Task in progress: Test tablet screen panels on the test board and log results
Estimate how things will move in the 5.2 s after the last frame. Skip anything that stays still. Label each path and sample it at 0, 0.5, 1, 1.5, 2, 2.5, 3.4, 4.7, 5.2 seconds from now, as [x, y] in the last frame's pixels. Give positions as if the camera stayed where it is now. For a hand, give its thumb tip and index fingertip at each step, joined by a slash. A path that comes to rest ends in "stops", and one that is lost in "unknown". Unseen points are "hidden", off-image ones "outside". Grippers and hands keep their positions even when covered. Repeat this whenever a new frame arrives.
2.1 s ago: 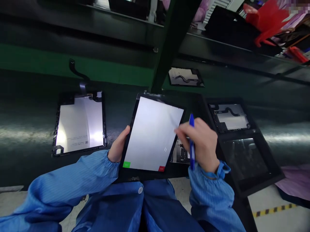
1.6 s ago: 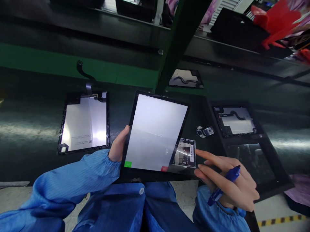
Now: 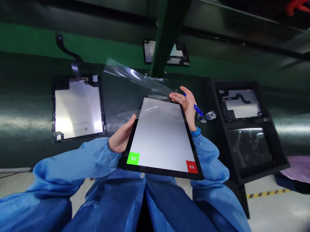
tablet screen panel with ribbon cable: [161, 137] [155, 133] [152, 125] [154, 124] [145, 114] [145, 113] [136, 115] [188, 38] [164, 42]
blue pen: [196, 108] [205, 106] [176, 130] [201, 145] [195, 140] [192, 143] [198, 134] [214, 133] [212, 134]
left hand: [136, 116]/[153, 119] [135, 117]/[146, 115] [134, 116]/[148, 116] [133, 115]/[145, 115] [120, 107]/[130, 105] [120, 107]/[130, 103] [114, 104]/[119, 102] [193, 52]/[194, 50] unknown
right hand: [184, 91]/[180, 84] [200, 92]/[185, 88] [157, 132]/[161, 108] [187, 128]/[186, 120] [190, 130]/[186, 129] [183, 132]/[182, 130] [191, 130]/[191, 127] [216, 125]/[216, 118] [215, 127]/[216, 119]

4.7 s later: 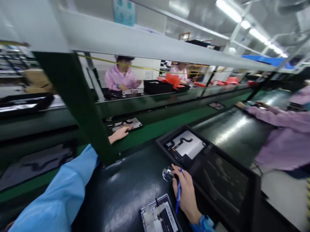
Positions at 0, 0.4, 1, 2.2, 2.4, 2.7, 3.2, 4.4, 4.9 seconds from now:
tablet screen panel with ribbon cable: [125, 125] [112, 137] [49, 194] stops
tablet screen panel with ribbon cable: [224, 182] [224, 182] [227, 185] [140, 218] outside outside outside outside outside
blue pen: [179, 191] [178, 194] outside outside outside outside outside outside outside
right hand: [176, 179]/[172, 173] [176, 183]/[171, 176] [255, 223]/[263, 213] unknown

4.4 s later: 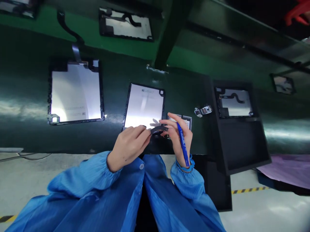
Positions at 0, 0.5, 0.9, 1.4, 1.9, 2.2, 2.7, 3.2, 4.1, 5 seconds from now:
tablet screen panel with ribbon cable: [144, 113] [144, 113] [144, 113] [144, 113] [144, 113] [144, 113] [144, 115] [181, 114] [135, 116] [149, 118]
blue pen: [183, 144] [190, 146] [179, 132] [181, 133] [180, 133] [176, 130] [171, 136] [214, 137] [189, 134] [173, 139]
left hand: [147, 133]/[147, 136] [167, 133]/[169, 130] [161, 126]/[162, 124] [160, 126]/[162, 124] [161, 125]/[163, 124] [162, 125]/[164, 124] [120, 120]/[121, 113] [144, 110]/[153, 110] [115, 105]/[121, 111] [125, 112]/[141, 113]
right hand: [169, 126]/[170, 114] [176, 133]/[177, 121] [173, 124]/[176, 116] [176, 123]/[176, 117] [174, 124]/[176, 117] [170, 121]/[172, 116] [155, 144]/[163, 114] [197, 122]/[206, 105] [186, 122]/[184, 123] [158, 131]/[188, 109]

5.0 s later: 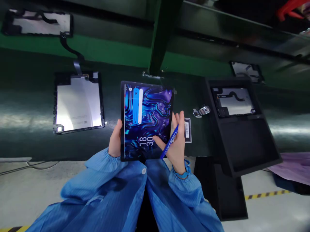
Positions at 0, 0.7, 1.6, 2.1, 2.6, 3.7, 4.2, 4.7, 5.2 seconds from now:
tablet screen panel with ribbon cable: [147, 122] [151, 126] [152, 128] [153, 130] [153, 132] [146, 126] [146, 125] [133, 122] [133, 122]
blue pen: [170, 141] [189, 116] [197, 134] [198, 111] [197, 102] [208, 108] [164, 140] [190, 133] [187, 133]
left hand: [123, 118]/[139, 118] [125, 121]/[141, 124] [132, 124]/[143, 127] [134, 120]/[144, 122] [135, 113]/[144, 111] [128, 116]/[141, 118] [127, 116]/[140, 117] [106, 118]/[115, 116] [108, 119]/[117, 116]
right hand: [155, 134]/[183, 111] [180, 101]/[181, 106] [166, 121]/[172, 131] [181, 106]/[189, 73] [190, 86]/[180, 77] [198, 91]/[197, 86] [158, 130]/[153, 128] [185, 122]/[182, 121] [181, 123]/[178, 122]

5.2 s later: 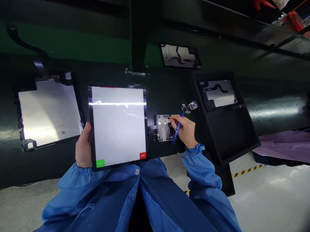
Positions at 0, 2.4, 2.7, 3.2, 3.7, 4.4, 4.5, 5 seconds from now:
tablet screen panel with ribbon cable: [119, 126] hidden hidden hidden outside stops
tablet screen panel with ribbon cable: [218, 93] [244, 97] [227, 98] [250, 88] [125, 113] [123, 122] stops
blue pen: [178, 130] [231, 161] [229, 161] [229, 160] [229, 179] [149, 146] [147, 146] [152, 144]
left hand: [90, 125]/[99, 121] [218, 97]/[215, 95] [213, 95]/[210, 88] [234, 73]/[238, 69] [107, 138]/[98, 121] [109, 136]/[106, 120] [109, 136]/[106, 120] [112, 131]/[110, 116]
right hand: [171, 120]/[168, 119] [231, 156]/[241, 157] [232, 158]/[241, 159] [230, 155]/[240, 157] [240, 154]/[226, 148] [124, 139]/[135, 146] [124, 140]/[134, 146] [130, 132]/[139, 138]

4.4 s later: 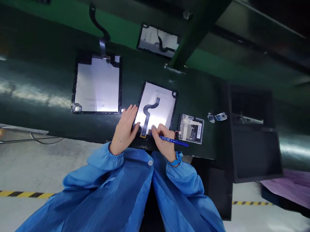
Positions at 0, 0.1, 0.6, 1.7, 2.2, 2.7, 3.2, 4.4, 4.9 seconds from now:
blue pen: [173, 141] [171, 141] [179, 140] [176, 116] [199, 121] [200, 131] [192, 138] [185, 136] [200, 140]
left hand: [139, 122]/[140, 107] [139, 122]/[141, 107] [143, 118]/[146, 104] [153, 121]/[155, 114] [162, 113]/[167, 109] [179, 128]/[182, 124] [174, 130]/[175, 129] [174, 130]/[174, 131] [168, 130]/[170, 114]
right hand: [152, 128]/[160, 137] [151, 129]/[158, 137] [161, 123]/[166, 131] [163, 108]/[168, 106] [176, 115]/[187, 111] [189, 124]/[190, 117] [188, 128]/[186, 123] [180, 130]/[182, 122] [188, 131]/[193, 120]

